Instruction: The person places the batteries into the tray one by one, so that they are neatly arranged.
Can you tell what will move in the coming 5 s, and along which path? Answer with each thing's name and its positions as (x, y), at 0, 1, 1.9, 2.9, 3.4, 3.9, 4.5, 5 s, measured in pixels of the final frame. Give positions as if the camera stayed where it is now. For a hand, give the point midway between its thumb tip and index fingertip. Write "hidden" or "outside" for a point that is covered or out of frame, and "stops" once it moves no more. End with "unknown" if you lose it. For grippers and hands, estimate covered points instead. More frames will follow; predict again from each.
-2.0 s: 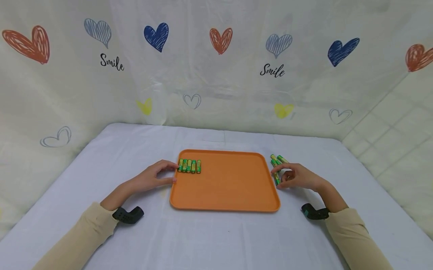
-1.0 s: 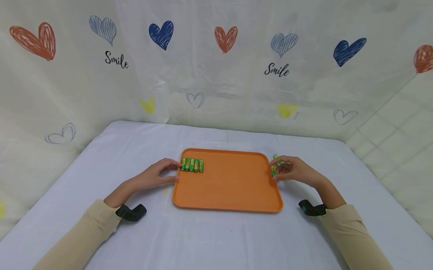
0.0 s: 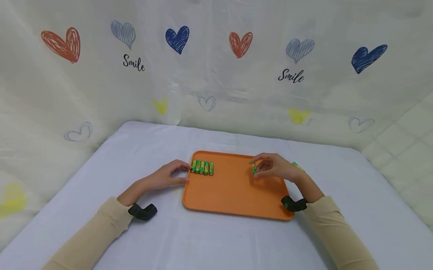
green and yellow battery: (255, 170) (224, 170) (213, 168) stops
right hand: (258, 170) (228, 170) (218, 168) (235, 166) (251, 168) (274, 168) (297, 161) (305, 164)

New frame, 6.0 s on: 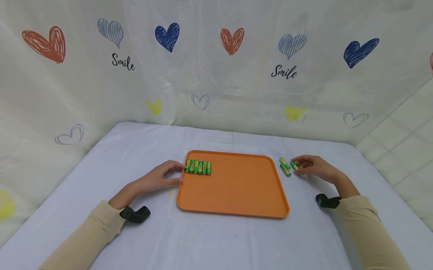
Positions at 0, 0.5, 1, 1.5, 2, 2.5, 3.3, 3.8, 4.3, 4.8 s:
green and yellow battery: (295, 167) (296, 168) (295, 168) (286, 163) (276, 161) (261, 158) (234, 161) (221, 163) (214, 166) (213, 167)
right hand: (300, 167) (300, 169) (301, 170) (291, 166) (280, 162) (266, 159) (239, 163) (227, 167) (218, 166) (219, 167)

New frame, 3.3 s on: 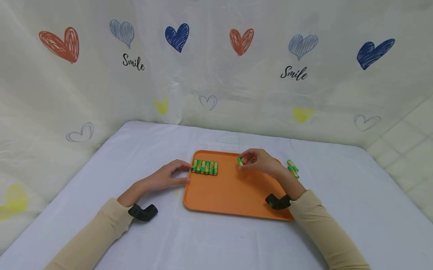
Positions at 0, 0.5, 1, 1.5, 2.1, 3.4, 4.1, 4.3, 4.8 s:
green and yellow battery: (241, 162) (229, 164) (221, 167) stops
right hand: (246, 164) (234, 168) (225, 167) (226, 168) (239, 168) (289, 165) (301, 173) stops

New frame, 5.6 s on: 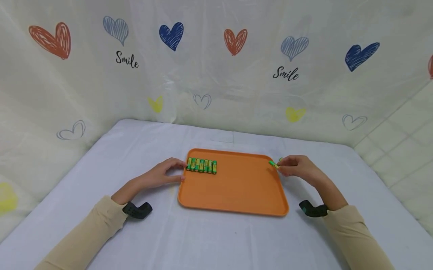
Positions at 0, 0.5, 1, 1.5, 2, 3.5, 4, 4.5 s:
green and yellow battery: (274, 165) (260, 161) (243, 160) (231, 160) (224, 164) (219, 168) stops
right hand: (284, 167) (270, 163) (253, 162) (241, 162) (234, 166) (229, 165) (244, 160) (263, 158)

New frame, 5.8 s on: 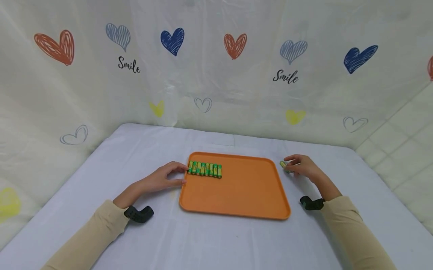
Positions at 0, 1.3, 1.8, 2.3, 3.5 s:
green and yellow battery: (284, 167) (285, 170) (275, 165) (264, 162) (231, 169)
right hand: (290, 164) (289, 167) (279, 164) (268, 160) (236, 168)

